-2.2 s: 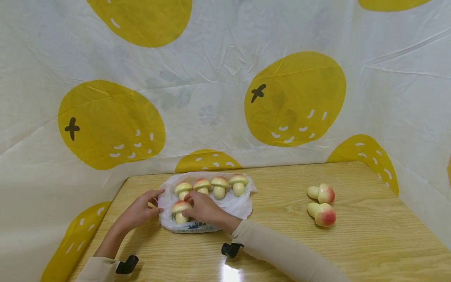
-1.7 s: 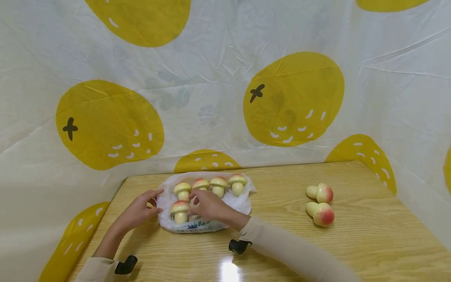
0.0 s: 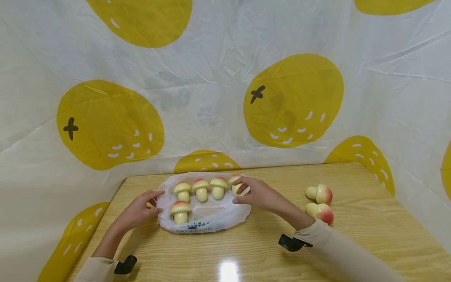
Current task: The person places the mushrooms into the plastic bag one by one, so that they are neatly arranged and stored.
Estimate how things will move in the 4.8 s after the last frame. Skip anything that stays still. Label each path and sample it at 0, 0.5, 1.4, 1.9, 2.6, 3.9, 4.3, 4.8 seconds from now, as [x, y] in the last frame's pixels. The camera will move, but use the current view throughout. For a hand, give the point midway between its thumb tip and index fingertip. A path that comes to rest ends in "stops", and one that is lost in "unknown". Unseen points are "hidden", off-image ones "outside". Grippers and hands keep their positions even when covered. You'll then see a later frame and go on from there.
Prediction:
right hand: [237, 194] [250, 192] [280, 185] [296, 184] [314, 182] [323, 190] [322, 187] [319, 187]

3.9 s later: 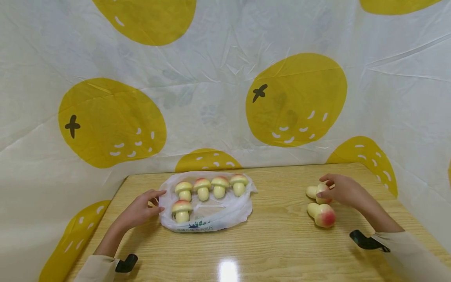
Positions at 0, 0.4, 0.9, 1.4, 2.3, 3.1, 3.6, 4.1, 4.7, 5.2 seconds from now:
cream toy mushroom with red-tipped cap: [321, 193] [319, 191] [320, 192] [319, 192] [317, 187] [301, 179] [288, 176] [273, 177] [261, 180] [251, 182]
right hand: [325, 190] [324, 187] [322, 187] [322, 188] [319, 183] [304, 175] [291, 173] [276, 175] [264, 177] [254, 178]

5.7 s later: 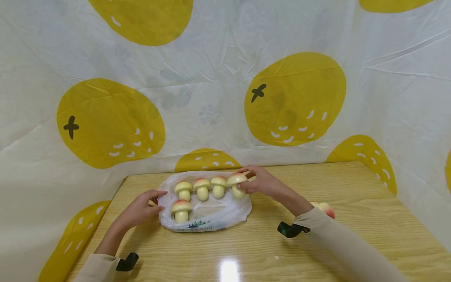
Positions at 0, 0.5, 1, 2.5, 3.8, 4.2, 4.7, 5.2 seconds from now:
cream toy mushroom with red-tipped cap: [237, 185] [227, 188] [219, 193] [203, 207] stops
right hand: [241, 181] [230, 185] [221, 189] [205, 204] [226, 196] [241, 194] [258, 195] [274, 196]

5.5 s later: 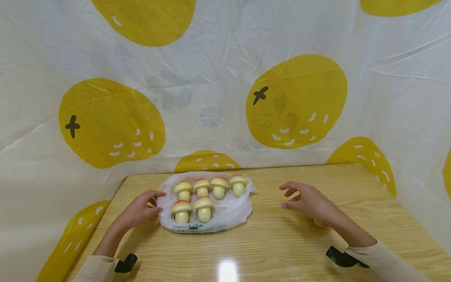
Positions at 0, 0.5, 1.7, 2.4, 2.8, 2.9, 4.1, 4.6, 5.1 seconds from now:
cream toy mushroom with red-tipped cap: [321, 219] [321, 219] [319, 210] [312, 207] [309, 205] [307, 203] [305, 198] [303, 199] [300, 199]
right hand: [285, 199] [302, 204] [317, 206] [313, 208] [309, 205] [309, 204] [310, 198] [304, 194] [303, 194]

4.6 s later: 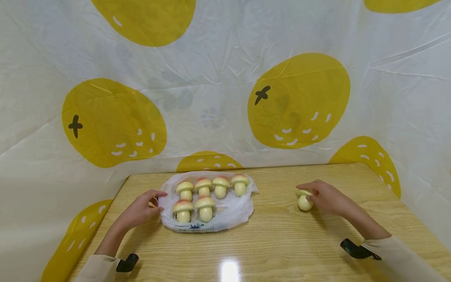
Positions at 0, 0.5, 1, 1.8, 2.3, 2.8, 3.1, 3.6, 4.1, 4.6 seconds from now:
cream toy mushroom with red-tipped cap: [305, 199] [302, 198] [302, 198] [284, 190] [266, 186] [251, 186] [242, 185] [232, 189] [225, 196] [225, 202]
right hand: [306, 194] [305, 193] [303, 195] [284, 187] [269, 183] [254, 182] [247, 181] [234, 186] [228, 193] [228, 198]

